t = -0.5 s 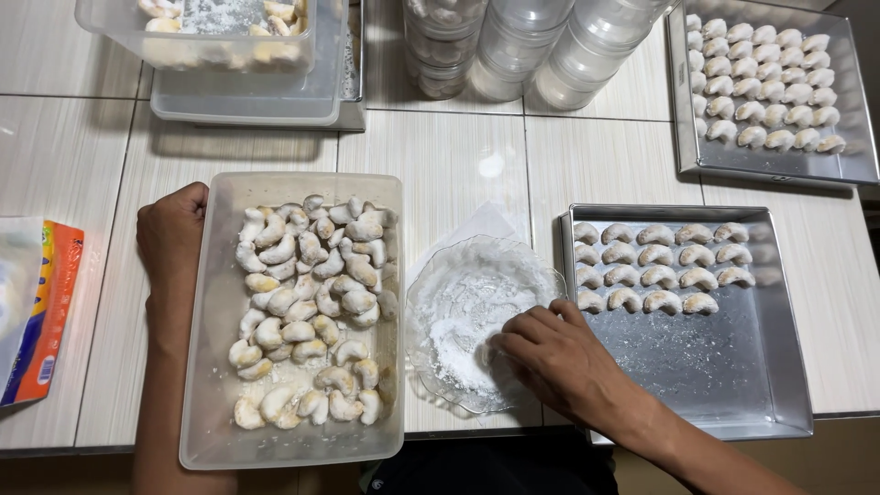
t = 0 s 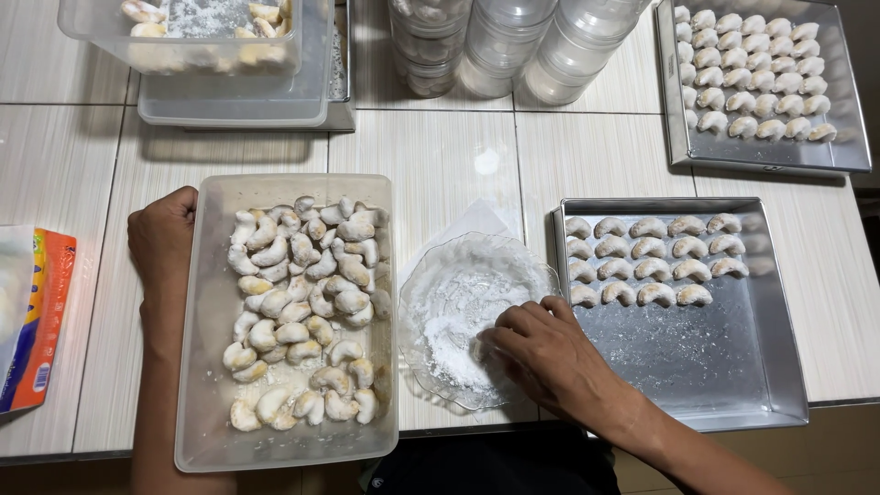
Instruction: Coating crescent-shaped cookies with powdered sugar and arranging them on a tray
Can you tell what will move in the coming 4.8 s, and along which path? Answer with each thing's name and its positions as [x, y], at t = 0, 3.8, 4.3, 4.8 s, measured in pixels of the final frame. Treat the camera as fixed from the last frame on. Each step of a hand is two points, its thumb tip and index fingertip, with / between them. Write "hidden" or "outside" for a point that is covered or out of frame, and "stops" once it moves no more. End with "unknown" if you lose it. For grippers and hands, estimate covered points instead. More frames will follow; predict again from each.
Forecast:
sugar-coated crescent cookie: [480, 349] [724, 289] stops
right hand: [507, 353]/[495, 352] [589, 301]/[582, 284] [464, 324]/[445, 320] [349, 248]/[343, 244]

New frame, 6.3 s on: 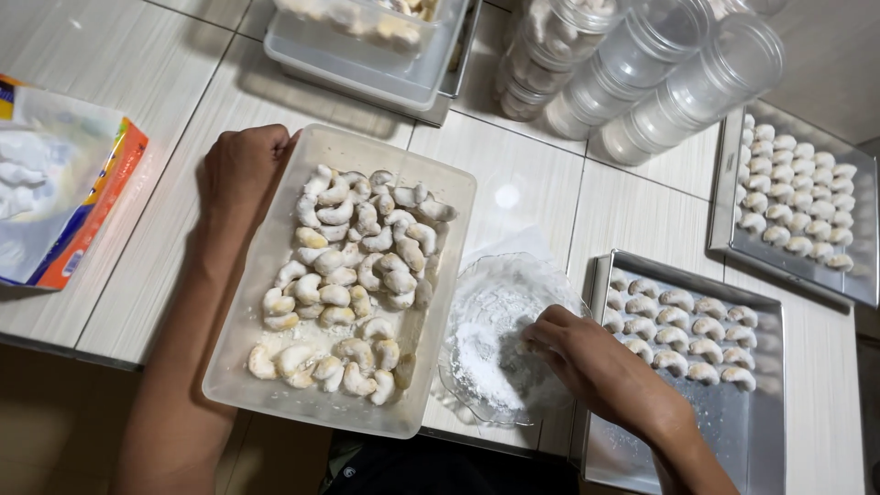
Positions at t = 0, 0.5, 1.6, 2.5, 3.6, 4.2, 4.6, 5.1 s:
sugar-coated crescent cookie: [528, 341] [519, 359] [499, 361] [511, 371] [516, 366] [549, 365] [645, 374] [623, 365]
left hand: [294, 140]/[270, 167] [271, 157]/[267, 169] [263, 161]/[266, 169] [265, 160]/[267, 169] [265, 161]/[259, 167] [286, 166]/[263, 165] [286, 164]/[264, 157] [300, 161]/[274, 154]
right hand: [539, 348]/[529, 355] [535, 368]/[532, 369] [503, 371]/[504, 375] [538, 397]/[518, 368] [529, 377]/[513, 357] [545, 374]/[544, 356] [632, 391]/[648, 367] [612, 381]/[621, 365]

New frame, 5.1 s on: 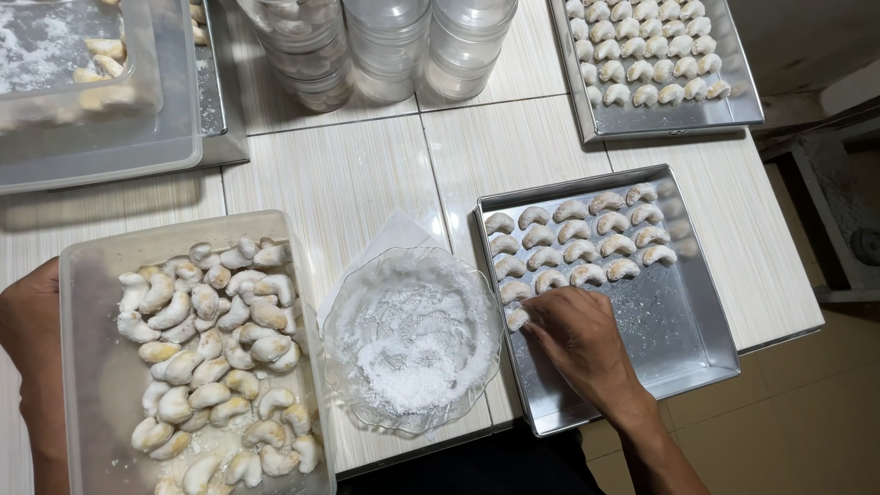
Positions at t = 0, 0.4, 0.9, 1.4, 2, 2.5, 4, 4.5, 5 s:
sugar-coated crescent cookie: [271, 253] [271, 253] [271, 253] [271, 253] [289, 285] [311, 322] [417, 389] [388, 381] [390, 384]
left hand: [97, 278]/[50, 293] [100, 270]/[50, 293] [90, 282]/[87, 291] [60, 261]/[58, 308] [54, 264]/[46, 314] [60, 267]/[51, 318] [72, 286]/[69, 305] [66, 299]/[67, 307] [65, 300]/[66, 307]
right hand: [526, 329]/[527, 311] [523, 331]/[524, 310] [454, 361]/[458, 359] [275, 312]/[265, 305] [266, 249]/[261, 246] [300, 329]/[301, 317] [424, 394]/[419, 391] [399, 391]/[392, 389] [405, 391]/[394, 390]

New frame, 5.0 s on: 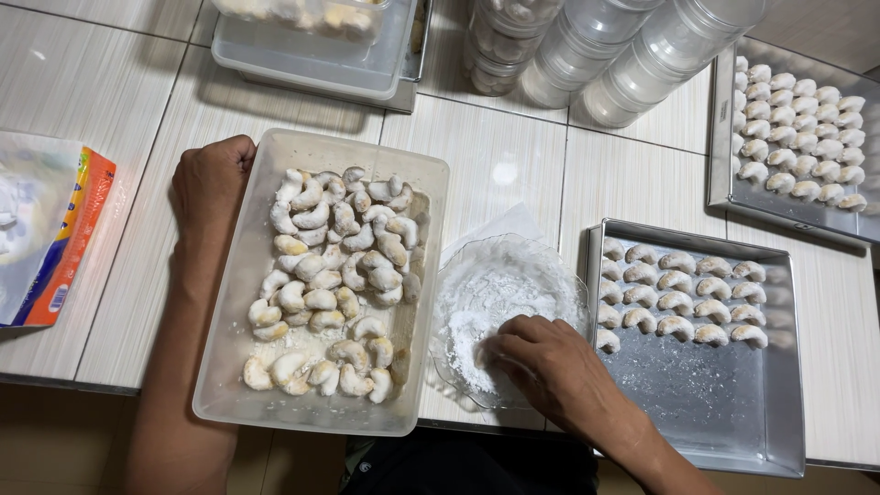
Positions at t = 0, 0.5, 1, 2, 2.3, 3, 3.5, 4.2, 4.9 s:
sugar-coated crescent cookie: [484, 352] [473, 337] [505, 354] [509, 341] [512, 339] [627, 359] [604, 370] stops
left hand: [232, 174]/[233, 180] [235, 172]/[234, 179] [230, 175]/[235, 180] [241, 168]/[234, 178] [261, 165]/[231, 180] [255, 173]/[227, 177] [253, 169]/[229, 179] [246, 170]/[234, 181] [260, 147]/[239, 179]
right hand: [500, 364]/[490, 359] [489, 357]/[472, 341] [523, 374]/[516, 354] [519, 352]/[518, 338] [524, 347]/[521, 319] [623, 375]/[632, 349] [606, 382]/[611, 363] [621, 378]/[625, 357] [447, 266]/[435, 251]

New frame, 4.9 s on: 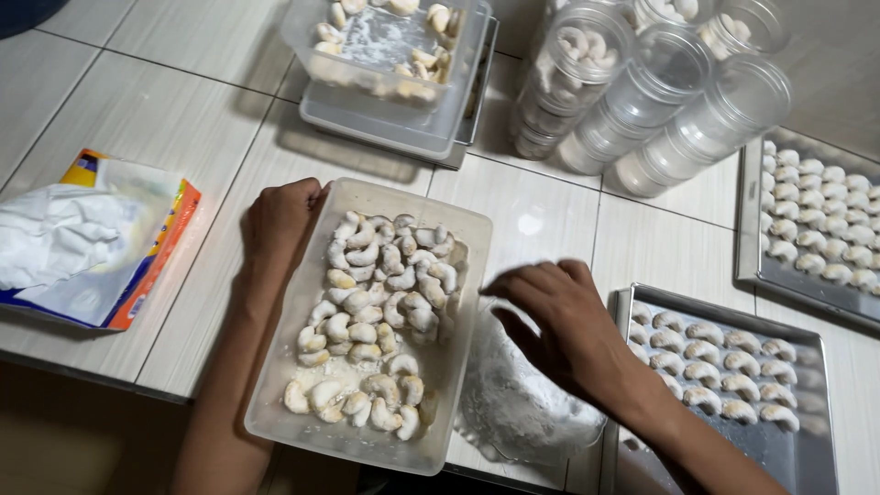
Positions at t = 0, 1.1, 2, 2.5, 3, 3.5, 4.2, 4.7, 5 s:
sugar-coated crescent cookie: hidden [451, 260] hidden hidden hidden [521, 404] [528, 393] [530, 405] [528, 404]
left hand: [331, 190]/[309, 216] [328, 182]/[299, 215] [305, 205]/[303, 212] stops
right hand: [493, 315]/[484, 300] [447, 271]/[452, 258] [531, 388]/[521, 380] [533, 390]/[520, 383] [538, 387]/[534, 384] [545, 416]/[535, 421] [534, 407]/[526, 395] [552, 427]/[542, 400] [544, 423]/[541, 405]

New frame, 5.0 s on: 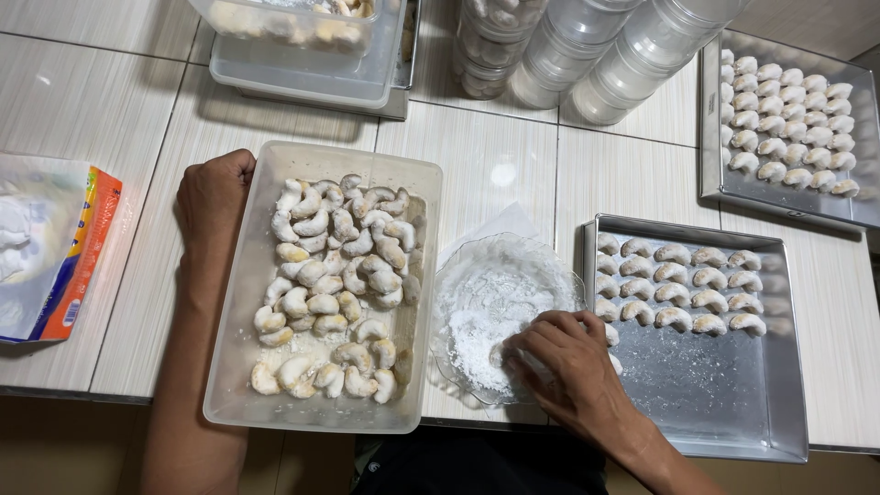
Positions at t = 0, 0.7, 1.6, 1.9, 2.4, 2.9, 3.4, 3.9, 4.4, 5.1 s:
sugar-coated crescent cookie: [499, 352] [497, 344] [515, 338] [514, 338] [514, 336] [504, 334] [512, 334] [511, 335] [627, 358] [607, 391]
left hand: [241, 183]/[235, 193] [242, 184]/[239, 194] [235, 185]/[238, 192] [241, 183]/[237, 194] [236, 184]/[241, 192] [247, 178]/[235, 194] [239, 183]/[235, 192] [267, 177]/[240, 193] [267, 174]/[231, 183] [271, 160]/[231, 183]
right hand: [516, 368]/[511, 351] [515, 355]/[507, 338] [530, 356]/[523, 339] [512, 358]/[518, 340] [527, 339]/[527, 335] [535, 340]/[504, 329] [528, 334]/[521, 332] [528, 338]/[508, 320] [630, 377]/[633, 346] [612, 406]/[609, 379]

